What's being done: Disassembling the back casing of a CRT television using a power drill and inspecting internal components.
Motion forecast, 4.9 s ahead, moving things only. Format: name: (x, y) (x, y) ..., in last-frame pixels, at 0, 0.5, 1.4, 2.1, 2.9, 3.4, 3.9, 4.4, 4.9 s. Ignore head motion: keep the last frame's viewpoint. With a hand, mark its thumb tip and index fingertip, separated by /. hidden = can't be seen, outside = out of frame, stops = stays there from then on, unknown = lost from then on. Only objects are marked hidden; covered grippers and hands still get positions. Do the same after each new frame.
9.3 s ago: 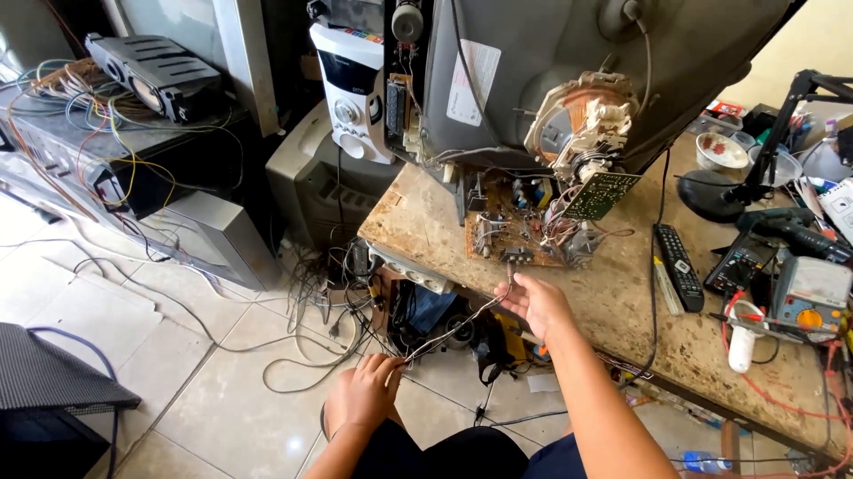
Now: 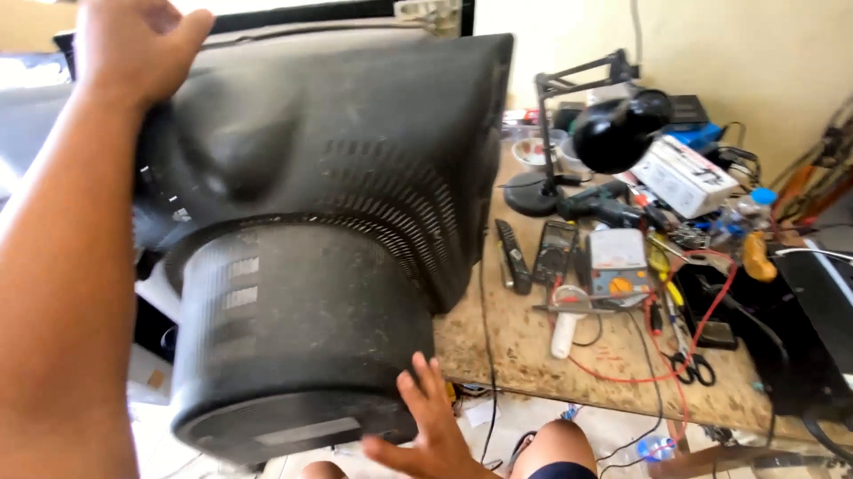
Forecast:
black CRT television back casing: (313, 233) (295, 230) (324, 177) (337, 178) (340, 169) (337, 158) (318, 169) (348, 174) (409, 196)
left hand: (199, 12)/(177, 36) (40, 153)/(31, 126) (276, 363)/(264, 330) (275, 364)/(263, 326) (272, 340)/(264, 301) (274, 322)/(265, 287) (273, 347)/(271, 343) (262, 320)/(261, 317) (328, 329)/(302, 328)
right hand: (374, 446)/(393, 384) (327, 410)/(323, 381) (490, 216)/(498, 199) (483, 199)/(493, 177) (485, 151)/(483, 170) (485, 136)/(487, 158) (467, 203)/(471, 188) (404, 266)/(422, 231) (506, 251)/(542, 218)

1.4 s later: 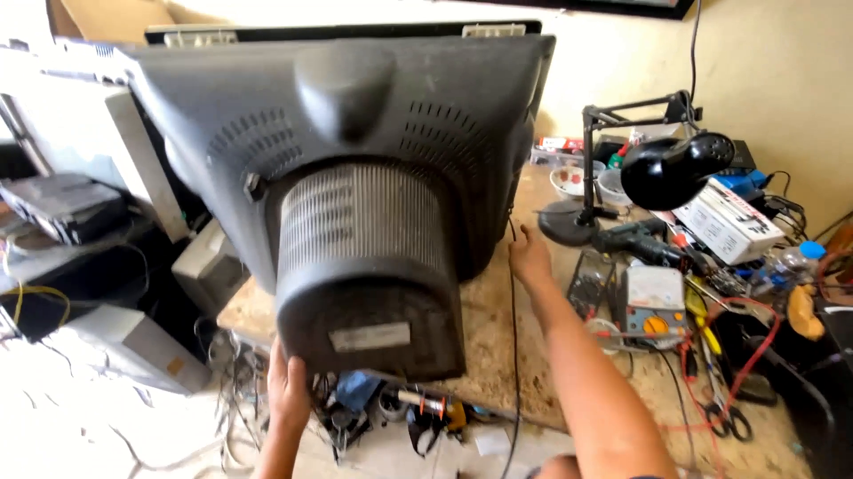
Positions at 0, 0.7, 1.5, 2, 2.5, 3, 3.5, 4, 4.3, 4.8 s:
black CRT television back casing: (360, 186) (368, 187) (370, 179) (369, 168) (355, 178) (389, 186) (454, 215) stops
gray analog multimeter with orange dial: (656, 305) (656, 305) (656, 305) (656, 305) (656, 305) (656, 305) (656, 305) (641, 299) (619, 293) (618, 302)
red test lead: (730, 392) (730, 392) (730, 392) (730, 392) (730, 392) (730, 392) (730, 392) (730, 392) (730, 392) (666, 386)
left hand: (296, 358)/(287, 326) (296, 358)/(287, 321) (296, 335)/(291, 297) (300, 318)/(294, 284) (290, 345)/(288, 341) (284, 317)/(283, 314) (349, 331)/(325, 327) (439, 330)/(409, 318) stops
right hand: (515, 239)/(523, 223) (509, 222)/(520, 202) (515, 176)/(511, 194) (517, 162)/(516, 183) (494, 224)/(499, 211) (429, 278)/(449, 246) (529, 274)/(569, 246) (604, 299)/(665, 284) (587, 297)/(637, 278) (702, 327)/(714, 310)

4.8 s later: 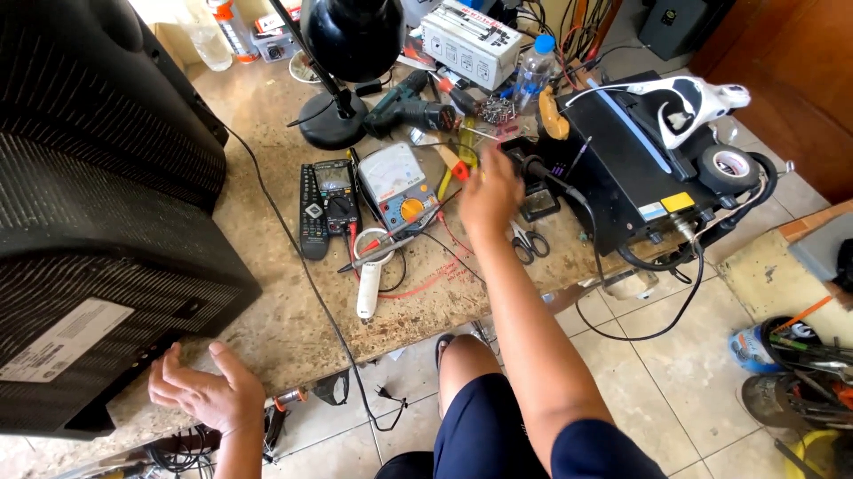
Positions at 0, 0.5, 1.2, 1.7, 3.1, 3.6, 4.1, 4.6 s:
red test lead: (460, 253) (441, 224) (455, 243) stops
small screw: hidden hidden hidden hidden hidden hidden (501, 218) (536, 215)
left hand: (209, 346)/(181, 349) (209, 347)/(198, 345) (213, 348)/(211, 347) (212, 348)/(215, 348) (221, 350)/(232, 357) stops
right hand: (475, 173)/(478, 150) (361, 212)/(356, 176) (466, 228)/(466, 214) (484, 197)/(481, 194) (520, 200)/(513, 193) (531, 209)/(527, 206) (504, 221)/(503, 224) (554, 204)/(539, 205)

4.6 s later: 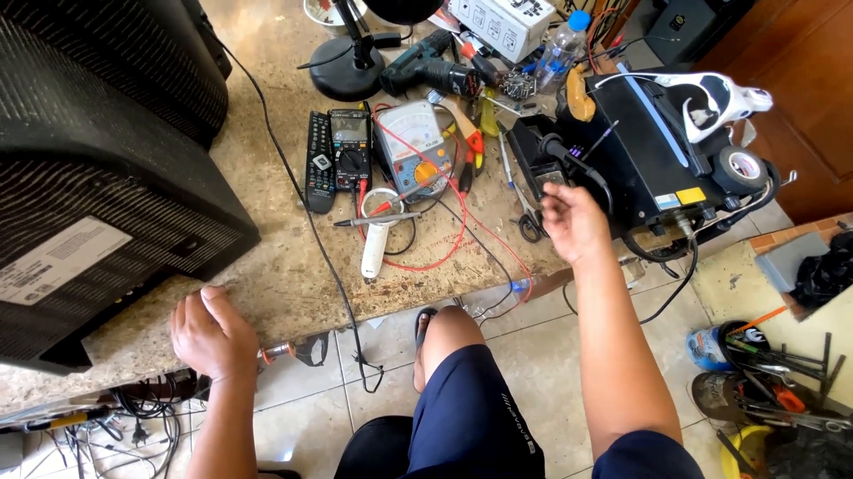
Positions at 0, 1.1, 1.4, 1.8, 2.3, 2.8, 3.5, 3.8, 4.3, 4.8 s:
teal cordless drill: (429, 68) (429, 68) (429, 68) (429, 68) (442, 51) (546, 125) (558, 209) (569, 211) (536, 303) (449, 354)
small screw: (544, 196) (513, 218) hidden hidden hidden hidden hidden hidden hidden (285, 331)
left hand: (208, 290)/(222, 301) (206, 303)/(214, 300) (378, 285)/(406, 268) (304, 265)/(316, 296) (316, 257)/(315, 292) (309, 250)/(317, 277) (301, 249)/(308, 251) (281, 257)/(299, 258) (359, 281)/(367, 283) (273, 332)/(289, 323)
right hand: (564, 187)/(548, 186) (513, 219)/(513, 219) (380, 284)/(386, 290) (422, 91)/(420, 90) (424, 62)/(432, 49) (521, 158)/(525, 148) (528, 212)/(536, 227) (533, 213)/(541, 224) (517, 316)/(494, 301) (431, 376)/(417, 370)

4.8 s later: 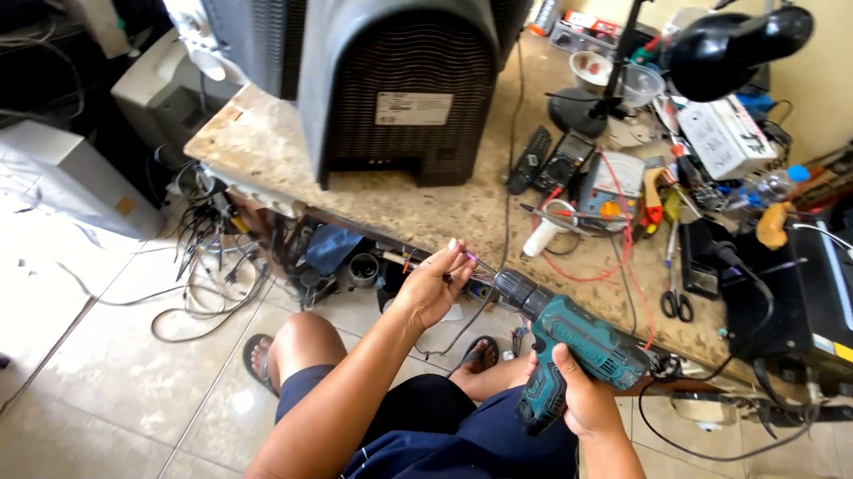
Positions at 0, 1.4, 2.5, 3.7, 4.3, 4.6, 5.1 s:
teal cordless drill: (576, 339) (523, 381) (473, 336) (404, 251) stops
small screw: (461, 249) (436, 265) (432, 209) (374, 167) hidden hidden hidden
left hand: (456, 243)/(465, 246) (438, 260)/(440, 261) (459, 290)/(453, 313) (384, 282)/(397, 270) stops
right hand: (558, 343)/(535, 339) (488, 392)/(504, 389) (475, 328)/(488, 292) (428, 254)/(438, 222) (427, 255)/(438, 223) (431, 250)/(432, 223) (435, 250)/(438, 221)

